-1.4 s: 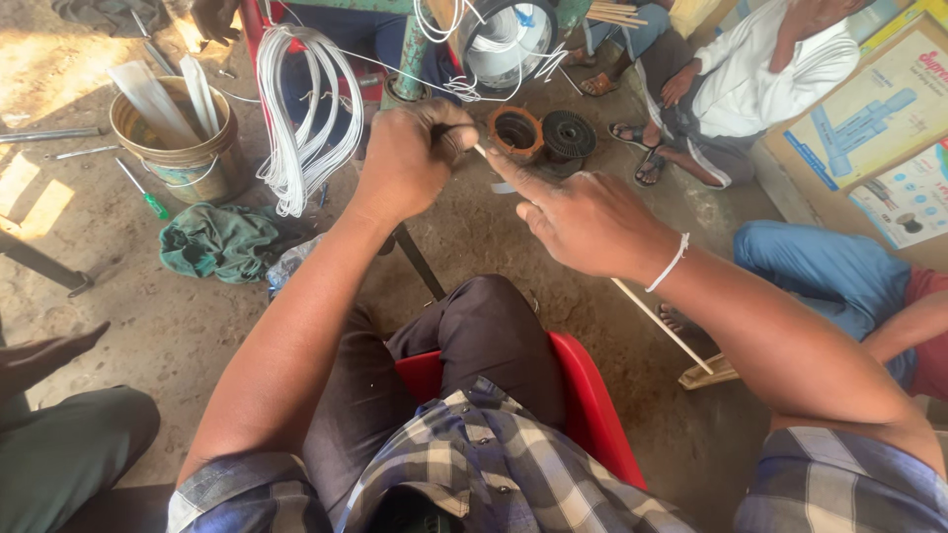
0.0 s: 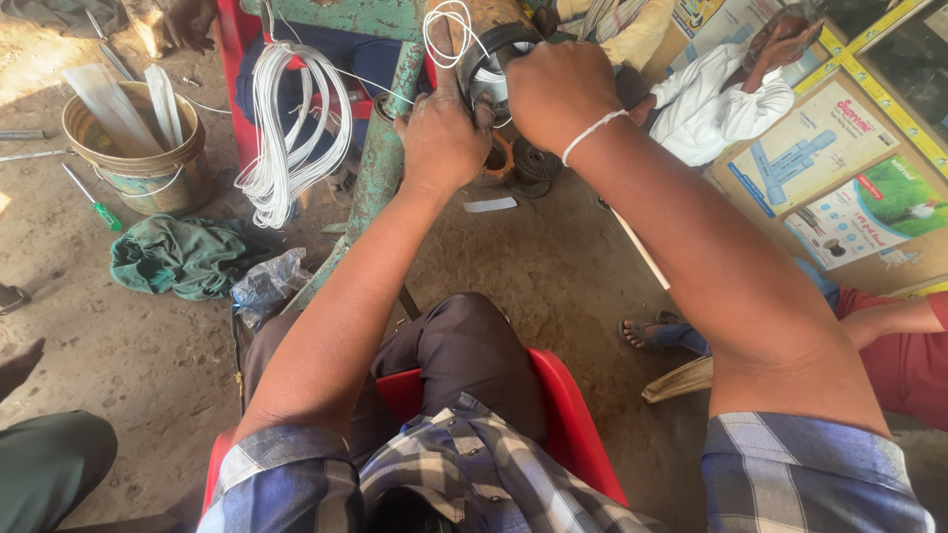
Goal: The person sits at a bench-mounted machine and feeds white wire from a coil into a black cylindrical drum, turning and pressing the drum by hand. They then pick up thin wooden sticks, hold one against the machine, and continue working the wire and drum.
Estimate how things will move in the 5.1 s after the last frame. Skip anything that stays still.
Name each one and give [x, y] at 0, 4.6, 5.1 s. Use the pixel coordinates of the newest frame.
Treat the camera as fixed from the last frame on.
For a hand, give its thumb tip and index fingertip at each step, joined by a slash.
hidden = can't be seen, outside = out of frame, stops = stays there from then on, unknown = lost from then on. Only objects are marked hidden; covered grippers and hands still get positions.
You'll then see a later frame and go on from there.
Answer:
left hand: [486, 104]/[434, 38] [499, 106]/[485, 85] unknown

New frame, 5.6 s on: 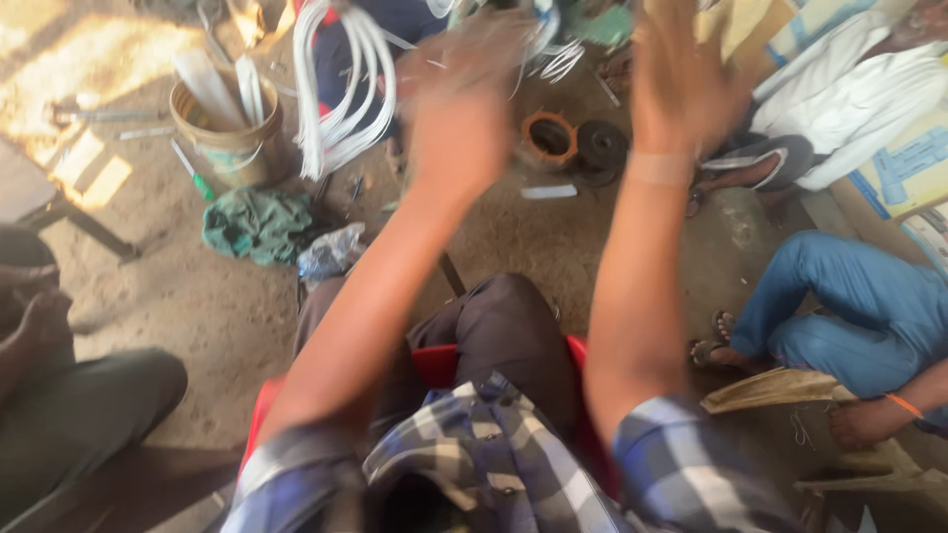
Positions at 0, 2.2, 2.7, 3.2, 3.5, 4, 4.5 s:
right hand: [782, 73]/[744, 7] [661, 217]/[610, 197] [657, 216]/[607, 195] [655, 210]/[605, 192] [650, 209]/[603, 189] stops

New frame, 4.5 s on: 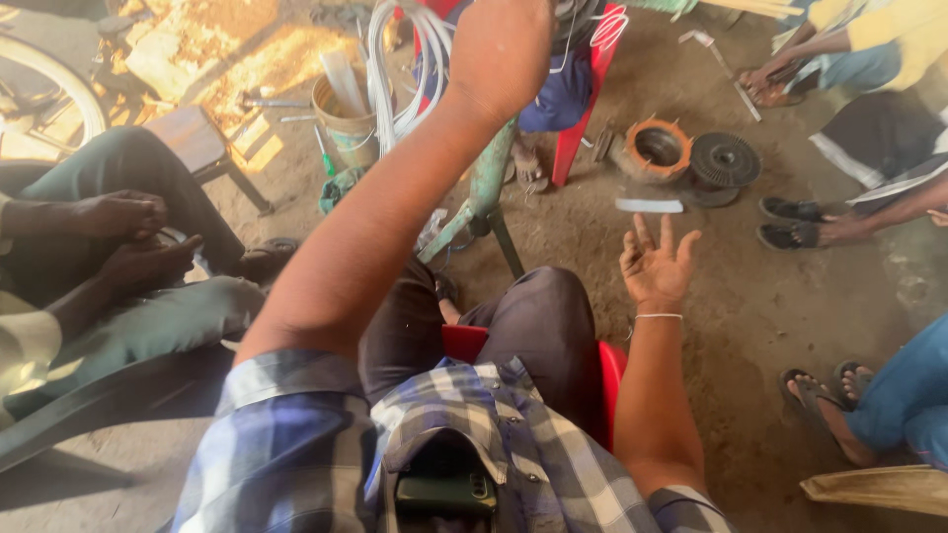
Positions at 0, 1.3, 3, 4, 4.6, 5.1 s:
thin wooden stick: hidden [558, 181] [563, 219] hidden hidden [491, 285]
right hand: [710, 218]/[667, 197] [564, 194]/[556, 184] [561, 235]/[556, 219] [561, 391]/[577, 376] [654, 432]/[654, 407] [497, 294]/[491, 291]

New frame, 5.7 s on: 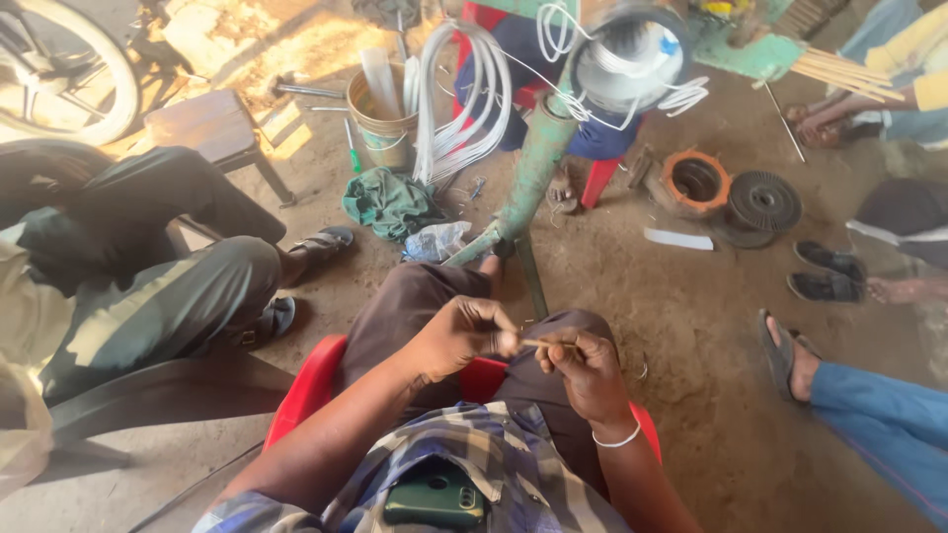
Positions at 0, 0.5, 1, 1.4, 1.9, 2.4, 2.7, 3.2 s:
thin wooden stick: [536, 343] [539, 327] [535, 322] [535, 323] [541, 333] [541, 311] stops
left hand: [514, 345]/[513, 344] [509, 309]/[517, 323] [512, 306]/[513, 310] [507, 314]/[513, 309] [509, 323]/[503, 326] [188, 42]/[184, 52] outside [268, 36]/outside
right hand: [554, 347]/[541, 342] [562, 339]/[542, 330] [550, 336]/[534, 317] [547, 330]/[533, 315] [544, 337]/[522, 323] [551, 320]/[534, 303] [555, 316]/[538, 302] [557, 317]/[544, 304]

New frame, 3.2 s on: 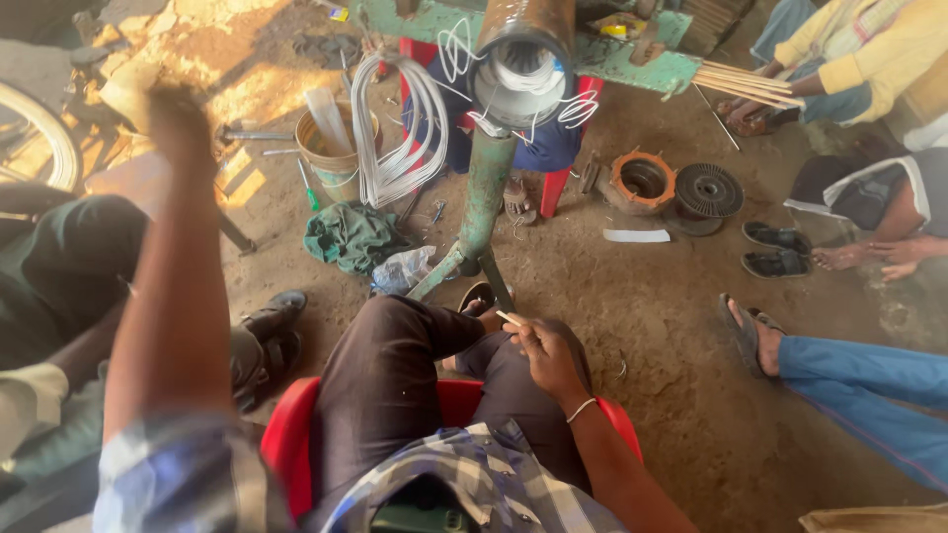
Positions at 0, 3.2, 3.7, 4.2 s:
right hand: [522, 326]/[509, 316] [488, 133]/[507, 88] [477, 112]/[491, 90] [482, 106]/[511, 78]

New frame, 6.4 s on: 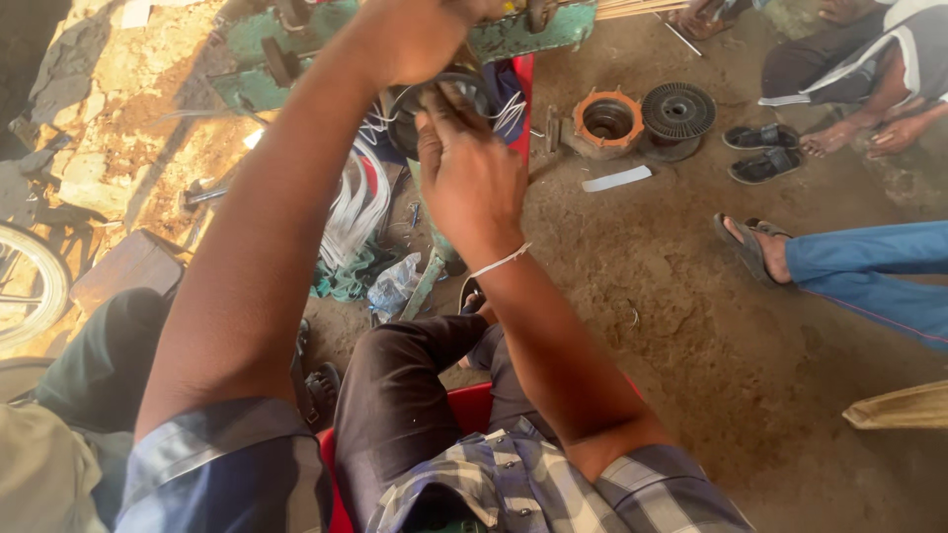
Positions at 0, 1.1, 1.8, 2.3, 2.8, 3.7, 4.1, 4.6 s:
long thin wooden stick: hidden hidden hidden hidden hidden hidden [797, 188] [661, 234]
right hand: [422, 115]/[428, 85] [406, 118]/[409, 110] [408, 122]/[408, 130] [677, 125]/[698, 86] outside unknown

